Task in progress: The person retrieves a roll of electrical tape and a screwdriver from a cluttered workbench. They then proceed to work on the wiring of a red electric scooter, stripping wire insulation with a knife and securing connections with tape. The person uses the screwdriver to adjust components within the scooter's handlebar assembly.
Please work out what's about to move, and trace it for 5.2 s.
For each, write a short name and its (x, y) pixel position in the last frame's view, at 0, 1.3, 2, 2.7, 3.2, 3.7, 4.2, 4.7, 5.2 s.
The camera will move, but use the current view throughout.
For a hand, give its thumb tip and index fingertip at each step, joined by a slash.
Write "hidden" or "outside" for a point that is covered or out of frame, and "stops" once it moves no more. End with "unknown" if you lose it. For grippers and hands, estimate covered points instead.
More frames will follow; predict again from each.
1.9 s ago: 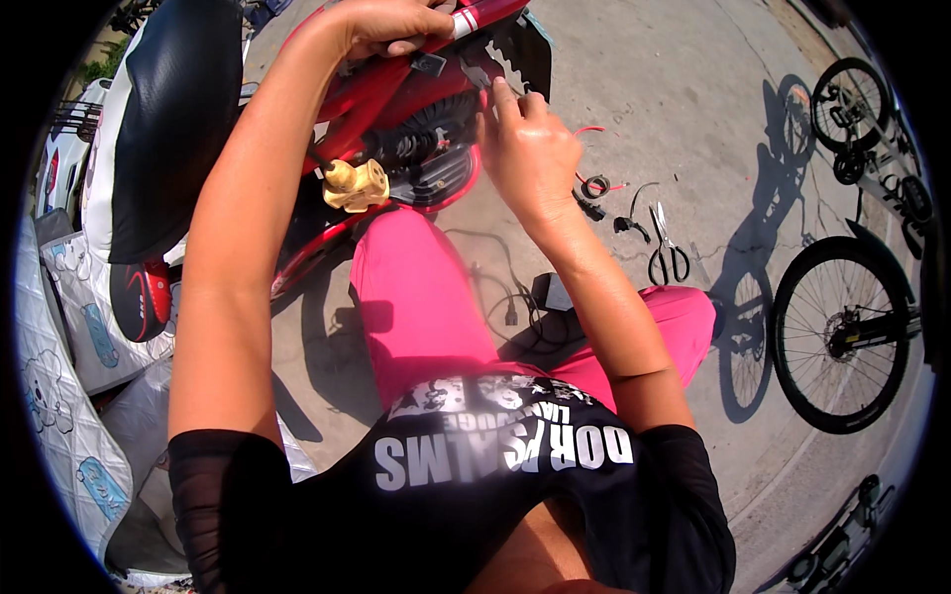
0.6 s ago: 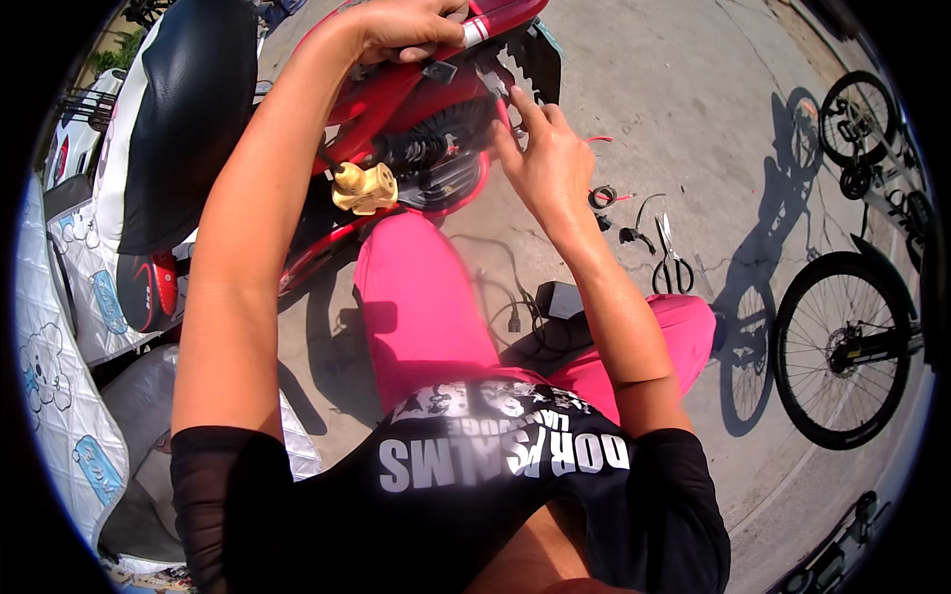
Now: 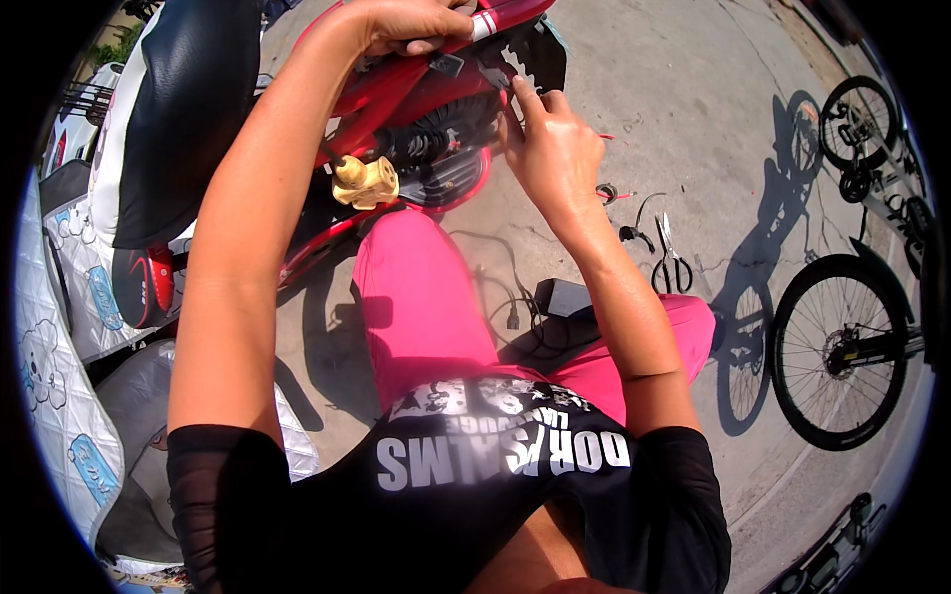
red-handled pliers: (504, 101) (502, 100) (506, 96) (516, 85) (505, 97) (511, 114) (544, 124) (554, 138) (537, 128)
left hand: (494, 27)/(460, 28) (480, 29)/(450, 29) (489, 27)/(469, 30) (488, 28)/(470, 33) (467, 34)/(453, 28) (476, 27)/(462, 24) outside outside (475, 33)/(441, 15)
right hand: (506, 118)/(521, 85) (496, 118)/(514, 87) (500, 119)/(516, 84) (520, 106)/(525, 77) (504, 96)/(485, 101) (495, 147)/(488, 128) (522, 154)/(506, 148) (527, 155)/(514, 150) (501, 141)/(496, 128)

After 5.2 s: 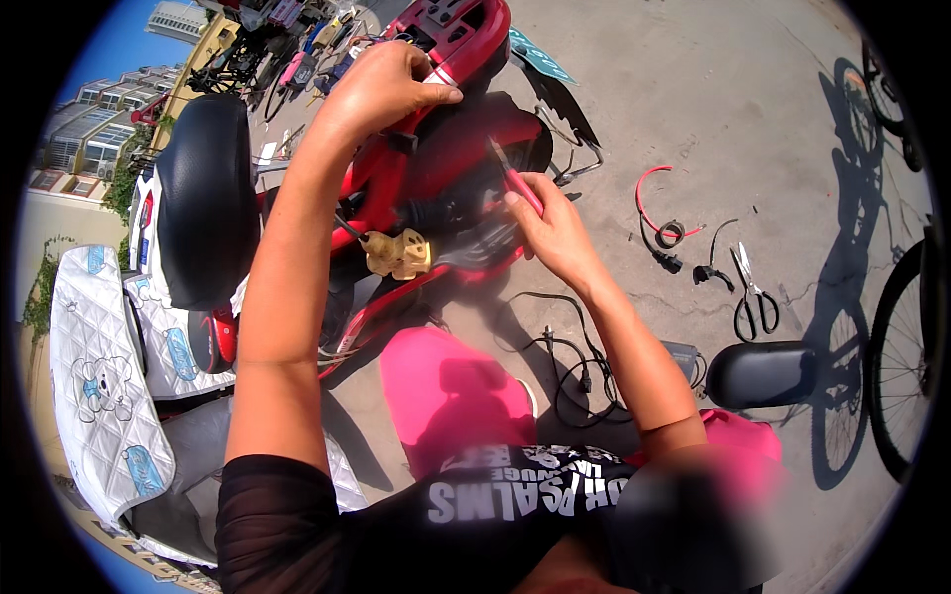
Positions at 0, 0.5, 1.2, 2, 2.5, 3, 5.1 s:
red-handled pliers: (513, 177) (504, 168) (499, 152) (619, 241) (643, 241) (643, 241) hidden
left hand: (451, 93)/(420, 84) (431, 116)/(421, 100) (438, 108)/(426, 100) unknown
right hand: (510, 196)/(512, 184) (491, 189)/(490, 167) (492, 175)/(502, 148) (626, 273)/(630, 249) (661, 371)/(665, 362) outside outside

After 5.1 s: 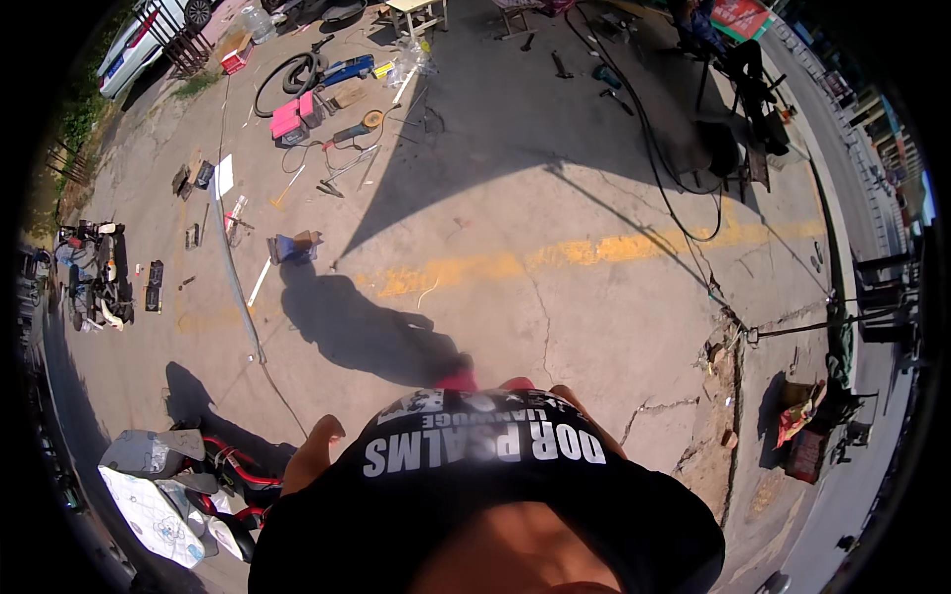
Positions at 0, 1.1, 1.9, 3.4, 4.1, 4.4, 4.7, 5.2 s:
left hand: (339, 428)/(335, 430) (433, 50)/(434, 52) outside outside outside outside outside outside
right hand: (543, 398)/(547, 399) (595, 100)/(594, 105) outside outside outside outside outside outside

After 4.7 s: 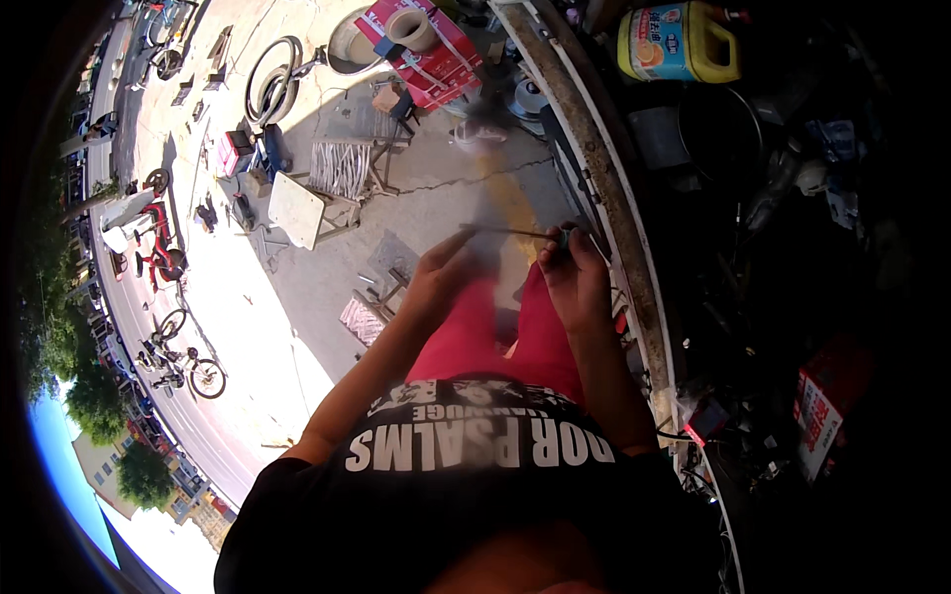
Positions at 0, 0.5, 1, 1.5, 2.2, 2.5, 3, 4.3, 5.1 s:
blue-handled screwdriver: (535, 235) (311, 302) (237, 265) (180, 290) (183, 320) (183, 326) hidden (174, 312) (162, 311)
left hand: (463, 251)/(474, 237) (285, 309)/(292, 306) (320, 373)/(323, 368) (349, 407)/(352, 404) (184, 397)/(185, 393) (195, 397)/(197, 397) (172, 372)/(173, 372) (166, 342)/(168, 343) (135, 274)/(135, 271)
right hand: (587, 233)/(574, 223) (317, 277)/(325, 293) (233, 264)/(237, 267) (184, 294)/(186, 296) (213, 279)/(214, 278) (186, 326)/(187, 325) (198, 301)/(199, 300) (174, 316)/(176, 315) (162, 311)/(163, 312)

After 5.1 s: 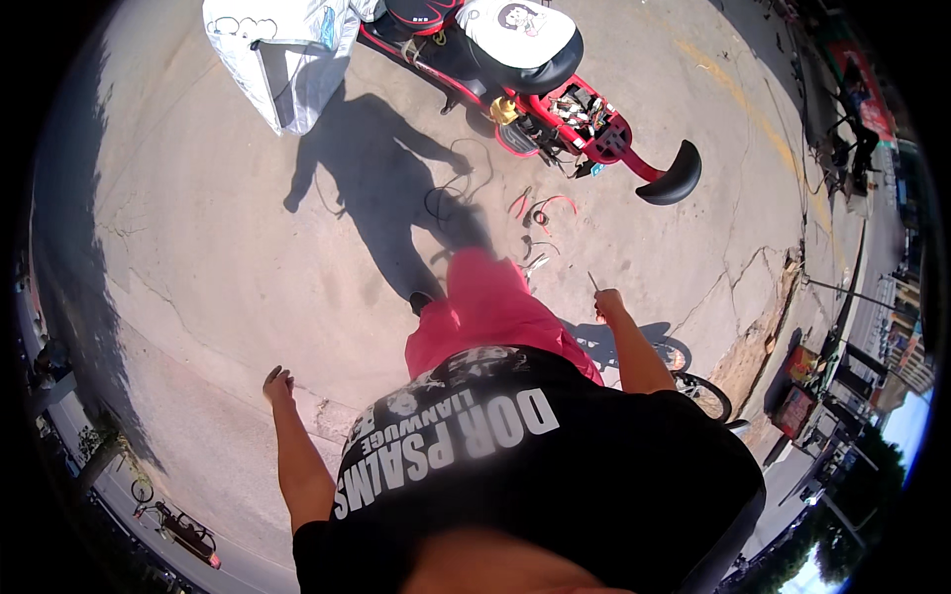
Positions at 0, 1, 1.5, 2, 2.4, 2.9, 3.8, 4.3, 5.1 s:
blue-handled screwdriver: (596, 288) (526, 250) (470, 231) (502, 215) (548, 196) (556, 169) (553, 162) stops
left hand: (287, 372)/(280, 365) (539, 133)/(548, 129) (558, 130)/(567, 126) (557, 144)/(564, 137) (565, 138)/(568, 131) (573, 139)/(575, 133) (575, 143)/(579, 135) (575, 142)/(579, 131) (568, 132)/(570, 123)
right hand: (593, 292)/(591, 296) (515, 254)/(518, 255) (469, 236)/(468, 235) (502, 223)/(500, 220) (547, 204)/(547, 200) (548, 180)/(554, 177) (539, 174)/(550, 169) (555, 183)/(545, 166) (536, 162)/(542, 166)

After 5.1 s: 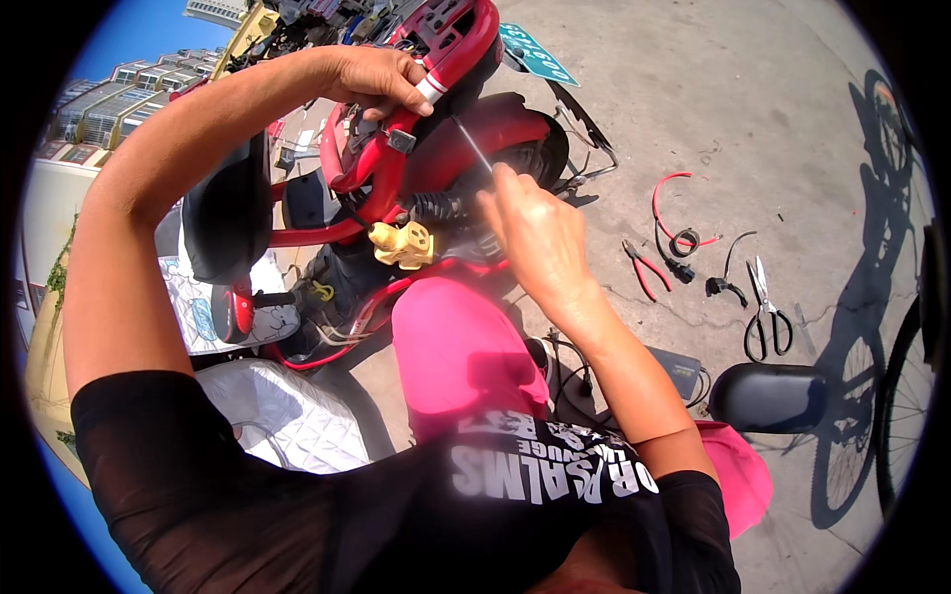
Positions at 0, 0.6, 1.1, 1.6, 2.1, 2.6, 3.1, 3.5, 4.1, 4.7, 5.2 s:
blue-handled screwdriver: (483, 160) (497, 172) (488, 162) (496, 173) (536, 129) (536, 151) (543, 156) (535, 152) (546, 148) (543, 145) (535, 151)
left hand: (428, 113)/(405, 107) (414, 116)/(401, 115) (416, 116)/(405, 114) (416, 113)/(406, 110) (438, 117)/(414, 114) (446, 115)/(423, 111) (426, 84)/(423, 100) (431, 76)/(418, 97) (428, 88)/(412, 98) (415, 105)/(413, 102) (459, 108)/(445, 99)
right hand: (488, 200)/(505, 188) (492, 181)/(498, 177) (503, 174)/(482, 176) (507, 174)/(481, 169) (528, 161)/(520, 162) (533, 177)/(543, 159) (545, 178)/(545, 170) (539, 169)/(534, 162) (552, 169)/(546, 162) (550, 162)/(545, 155) (543, 176)/(546, 152)

